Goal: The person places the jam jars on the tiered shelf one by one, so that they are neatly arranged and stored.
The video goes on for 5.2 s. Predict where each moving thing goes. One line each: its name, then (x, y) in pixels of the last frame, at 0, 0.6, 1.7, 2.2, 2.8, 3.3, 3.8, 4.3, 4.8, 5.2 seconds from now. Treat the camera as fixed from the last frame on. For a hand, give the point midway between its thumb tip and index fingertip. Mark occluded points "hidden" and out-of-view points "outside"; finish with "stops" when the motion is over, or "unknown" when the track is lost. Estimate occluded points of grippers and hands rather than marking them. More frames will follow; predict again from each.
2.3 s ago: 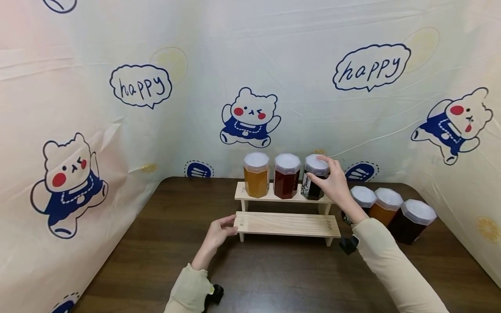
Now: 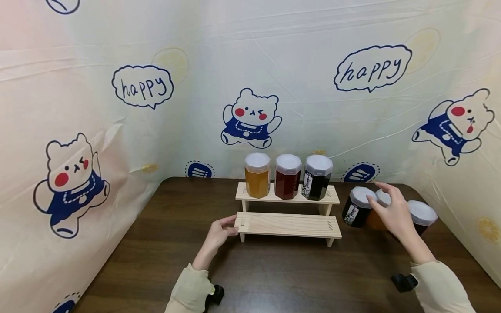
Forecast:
dark red jam jar: (416, 221) (416, 221) (410, 223) (411, 223) (410, 222) (410, 223) (405, 229) (398, 228) (388, 226) (375, 223)
right hand: (366, 190) (389, 199) (408, 210) (408, 212) (408, 213) (407, 213) (400, 218) (393, 217) (381, 215) (366, 214)

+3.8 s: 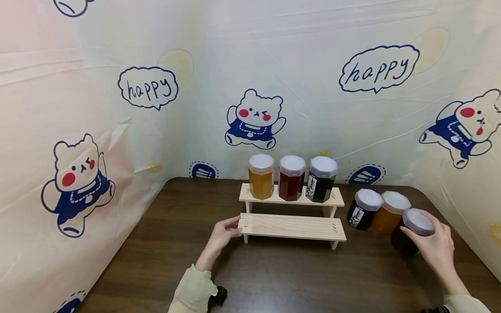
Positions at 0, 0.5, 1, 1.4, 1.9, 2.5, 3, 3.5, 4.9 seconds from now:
dark red jam jar: (412, 232) (404, 231) (394, 230) (380, 226) (357, 221) (333, 219) (316, 217) (300, 215) (271, 212)
right hand: (407, 221) (399, 220) (387, 218) (371, 216) (347, 214) (323, 211) (306, 209) (288, 207) (258, 203)

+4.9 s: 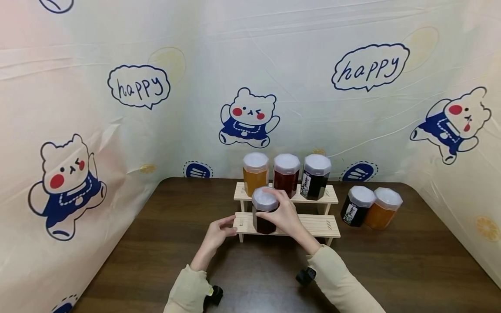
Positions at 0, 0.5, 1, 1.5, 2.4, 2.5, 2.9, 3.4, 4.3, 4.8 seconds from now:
right hand: (252, 202) (245, 203) (246, 202) (257, 201) (289, 201) (293, 201) (312, 199) (333, 197) (359, 197) (368, 196)

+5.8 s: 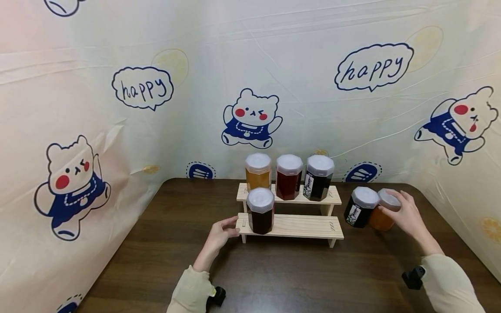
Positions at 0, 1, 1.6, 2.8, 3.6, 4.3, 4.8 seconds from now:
orange jam jar: (386, 210) (387, 210) (388, 215) (374, 217) (340, 214) (315, 213) (303, 213)
right hand: (378, 200) (378, 198) (382, 203) (367, 206) (331, 205) (306, 204) (294, 204)

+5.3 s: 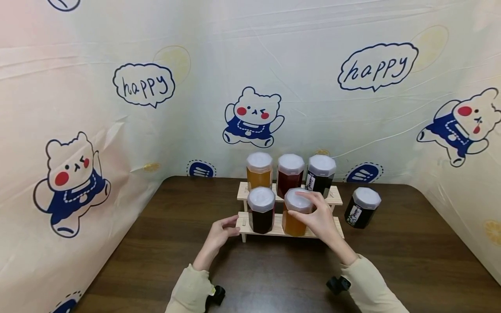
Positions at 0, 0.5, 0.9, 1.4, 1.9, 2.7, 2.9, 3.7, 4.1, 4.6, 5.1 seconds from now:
right hand: (285, 204) (281, 204) (281, 204) (285, 204) (295, 203) (326, 201) (333, 200) (351, 196) (354, 196) stops

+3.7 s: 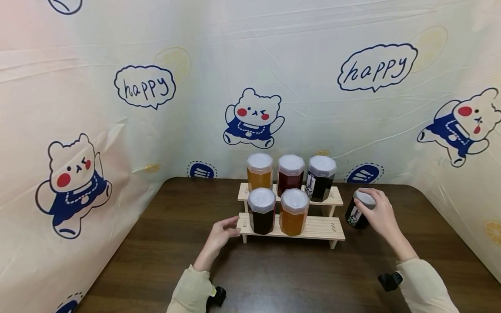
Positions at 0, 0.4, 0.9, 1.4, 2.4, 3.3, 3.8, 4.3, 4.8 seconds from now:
black jam jar with label: (362, 209) (363, 208) (362, 209) (363, 209) (362, 210) (363, 211) (353, 211) (342, 212) (331, 213)
right hand: (351, 196) (355, 196) (356, 197) (356, 198) (355, 201) (354, 202) (346, 203) (333, 205) (322, 204)

